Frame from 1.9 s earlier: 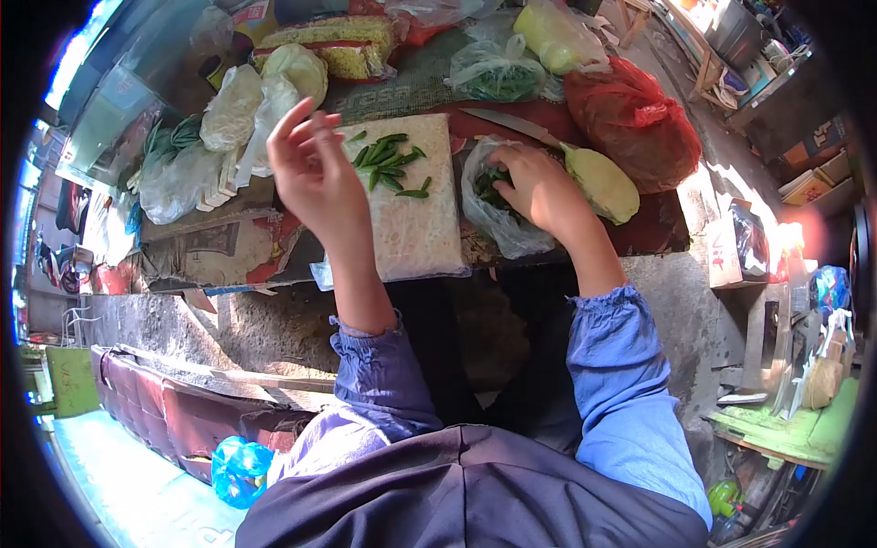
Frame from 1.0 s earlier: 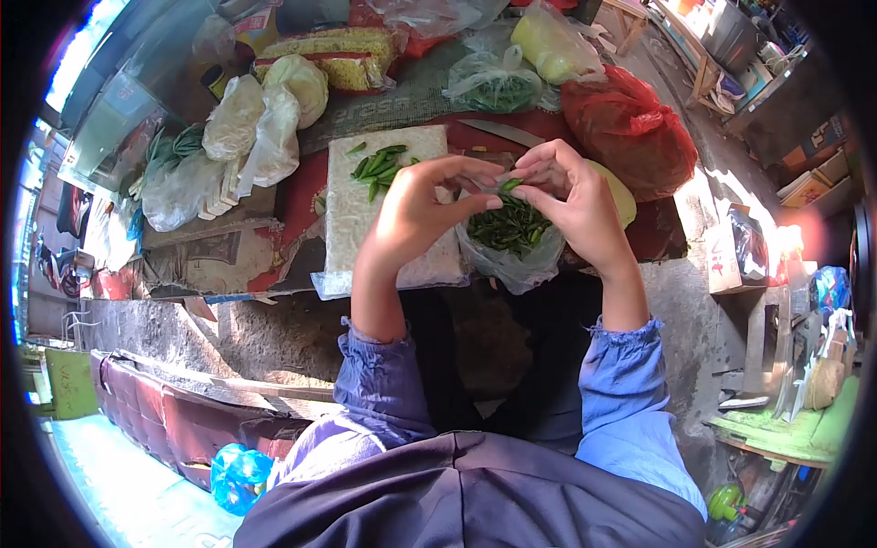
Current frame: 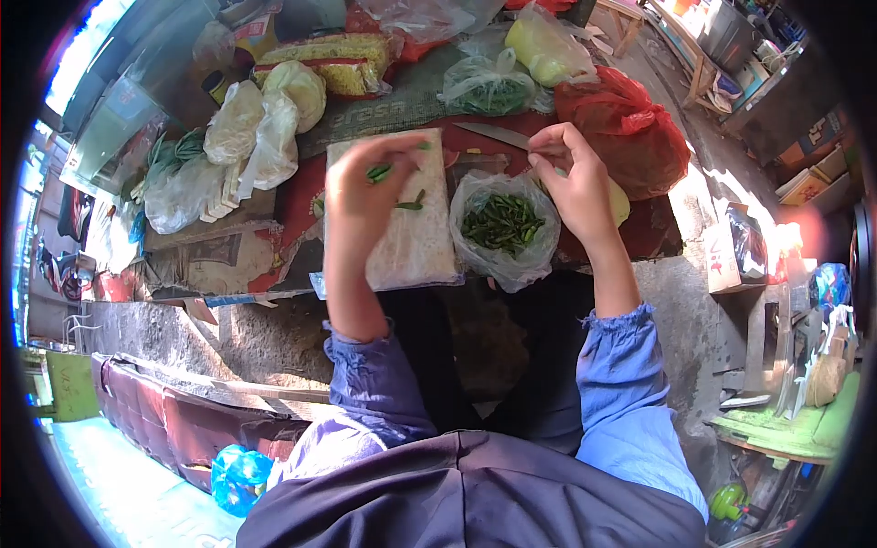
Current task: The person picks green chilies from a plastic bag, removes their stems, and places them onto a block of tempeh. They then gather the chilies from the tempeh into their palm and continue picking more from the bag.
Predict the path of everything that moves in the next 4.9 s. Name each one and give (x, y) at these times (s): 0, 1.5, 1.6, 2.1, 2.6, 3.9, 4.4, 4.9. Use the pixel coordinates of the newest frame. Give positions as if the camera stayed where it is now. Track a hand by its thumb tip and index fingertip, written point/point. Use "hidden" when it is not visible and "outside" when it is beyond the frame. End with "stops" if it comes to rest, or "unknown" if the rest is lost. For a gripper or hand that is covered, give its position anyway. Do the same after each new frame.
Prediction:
short green chili: (422, 145) (336, 247) (341, 245) (363, 214) (353, 224) stops
green chili: hidden (500, 193) (501, 195) (512, 180) (497, 179) (349, 198) (341, 202) (341, 202)
left hand: (413, 154)/(417, 136) (337, 226)/(326, 237) (346, 234)/(334, 235) (349, 194)/(345, 192) (492, 193)/(488, 180) (352, 180)/(345, 172) (319, 169)/(318, 169) (328, 167)/(331, 162)
right hand: (531, 154)/(535, 144) (508, 203)/(505, 189) (510, 194)/(508, 183) (516, 180)/(504, 168) (510, 183)/(508, 153) (494, 219)/(488, 211) (499, 210)/(489, 190) (499, 207)/(491, 179)

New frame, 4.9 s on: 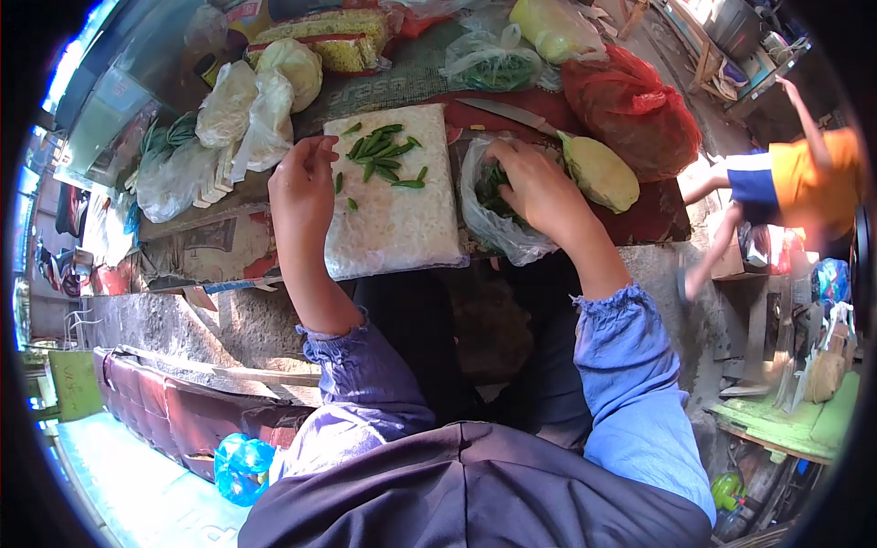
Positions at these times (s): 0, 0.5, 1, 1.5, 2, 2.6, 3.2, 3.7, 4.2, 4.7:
green chili: hidden hidden (523, 160) (512, 150) (500, 140) (510, 137) (515, 152) (404, 129) hidden hidden
left hand: (324, 145)/(328, 140) (350, 126)/(353, 123) (495, 174)/(491, 172) (512, 146)/(509, 148) (490, 129)/(495, 125) (511, 146)/(512, 121) (506, 158)/(520, 131) (400, 148)/(407, 110) (371, 160)/(368, 137) (367, 144)/(361, 128)
right hand: (505, 186)/(496, 157) (499, 192)/(492, 160) (531, 165)/(524, 135) (520, 154)/(515, 122) (522, 147)/(521, 131) (524, 137)/(524, 136) (523, 148)/(524, 140) (535, 155)/(530, 148) (513, 188)/(504, 177) (524, 185)/(523, 174)

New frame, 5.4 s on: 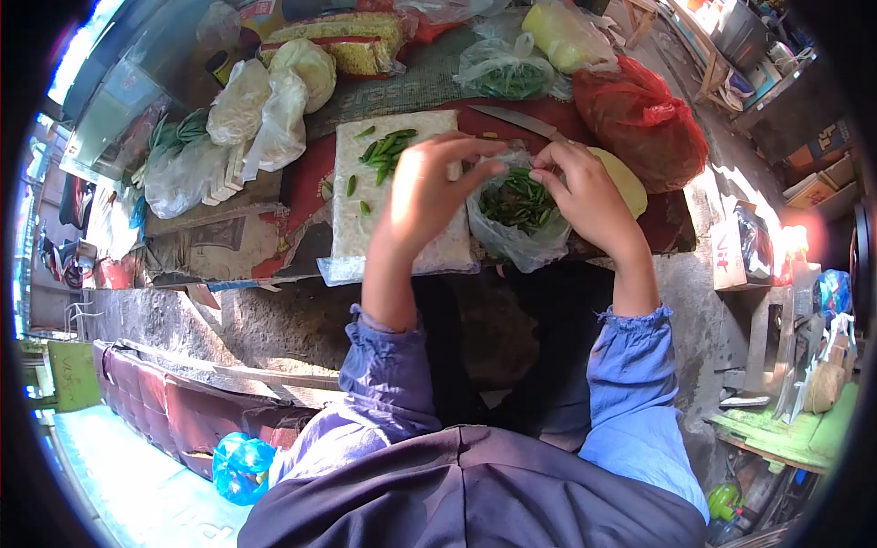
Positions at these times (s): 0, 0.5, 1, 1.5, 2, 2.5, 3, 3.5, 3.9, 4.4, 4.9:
clear plastic bag of green chilies: (519, 210) (519, 210) (519, 210) (524, 227) (533, 214) (531, 202) (518, 205) (519, 208) (515, 207) (514, 205) (524, 206)
left hand: (495, 170)/(498, 146) (507, 187)/(510, 178) (385, 162)/(375, 154) (383, 142)/(381, 135) (516, 231)/(513, 221) (499, 239)/(504, 216) (487, 246)/(463, 238) (490, 247)/(468, 236) (491, 245)/(469, 237) (491, 241)/(469, 237) (505, 216)/(490, 204)
right hand: (536, 174)/(544, 171) (537, 190)/(534, 181) (557, 195)/(554, 189) (547, 252)/(540, 223) (546, 190)/(548, 181) (527, 245)/(518, 217) (518, 233)/(514, 209) (556, 204)/(547, 184) (546, 207)/(543, 182) (532, 203)/(534, 184) (536, 177)/(543, 176)

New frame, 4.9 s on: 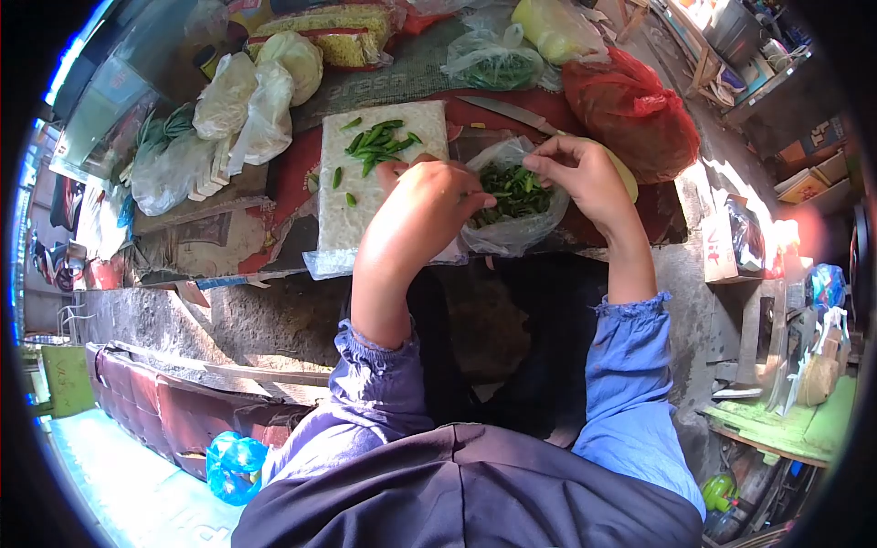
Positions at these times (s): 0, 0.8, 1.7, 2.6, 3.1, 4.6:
green chili: (528, 179) (513, 145) (437, 136) hidden hidden hidden
left hand: (494, 207)/(478, 195) (505, 156)/(500, 147) (434, 147)/(428, 131) (376, 170)/(367, 152) (377, 139)/(369, 133) (505, 172)/(511, 172)
right hand: (525, 167)/(532, 166) (533, 158)/(525, 148) (536, 165)/(534, 157) (523, 185)/(525, 174) (521, 185)/(527, 178) (532, 166)/(531, 165)

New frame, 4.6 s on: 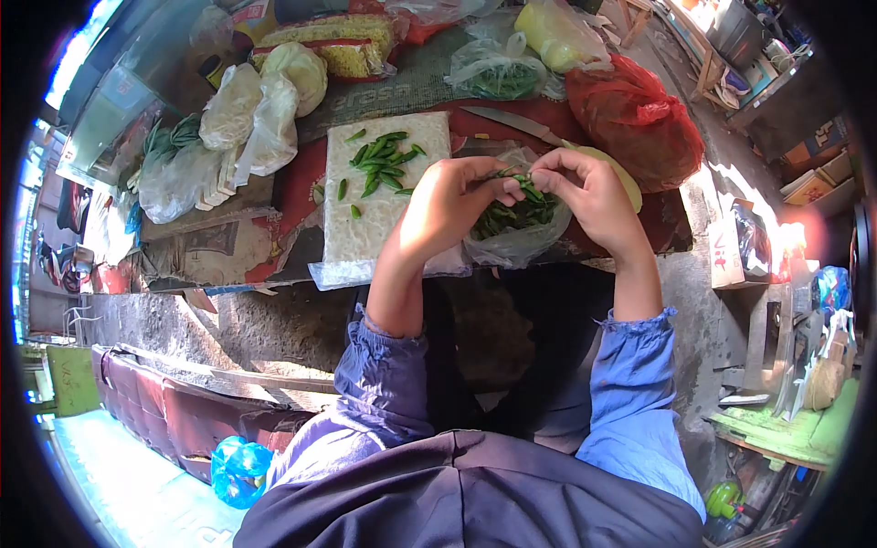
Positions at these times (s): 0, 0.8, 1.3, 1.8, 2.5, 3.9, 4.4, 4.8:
pile of green chilies: (384, 160) (384, 160) (384, 160) (388, 162) (392, 163) (398, 177) (390, 182) (390, 182)
green chili: (522, 179) (516, 168) (475, 158) (433, 149) hidden hidden hidden hidden
left hand: (507, 184)/(513, 184) (513, 176)/(516, 180) (516, 193)/(517, 184) (436, 160)/(429, 147) (373, 139)/(360, 118) (383, 132)/(401, 152) (393, 118)/(421, 120) (521, 168)/(519, 148)
right hand: (534, 178)/(534, 176) (538, 177)/(531, 170) (517, 183)/(523, 169) (547, 167)/(552, 160) (545, 170)/(536, 161) (514, 189)/(518, 180) (528, 161)/(527, 163) (527, 145)/(528, 150)

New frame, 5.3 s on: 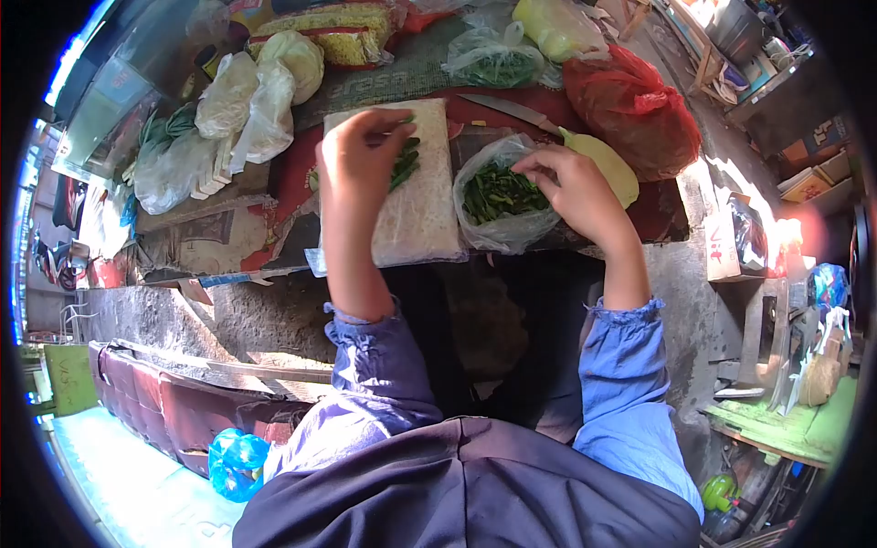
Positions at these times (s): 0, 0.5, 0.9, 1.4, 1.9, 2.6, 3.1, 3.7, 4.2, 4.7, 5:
clear plastic bag of green chilies: (506, 195) (506, 195) (506, 195) (506, 195) (506, 195) (518, 174) (515, 186) stops
left hand: (408, 129)/(405, 114) (377, 139)/(377, 129) (360, 138)/(360, 127) (369, 120)/(367, 112) (387, 120)/(385, 111) (462, 168)/(466, 163) (479, 222)/(470, 216) (490, 237)/(498, 219) (489, 238)/(485, 242) stops
right hand: (530, 177)/(523, 166) (539, 184)/(540, 174) (536, 191)/(547, 186) (534, 182)/(542, 175) (528, 186)/(539, 165) (511, 222)/(504, 213) (525, 192)/(517, 179) (531, 196)/(529, 174) (527, 225)/(525, 197) (543, 210)/(540, 196) (531, 237)/(532, 205)

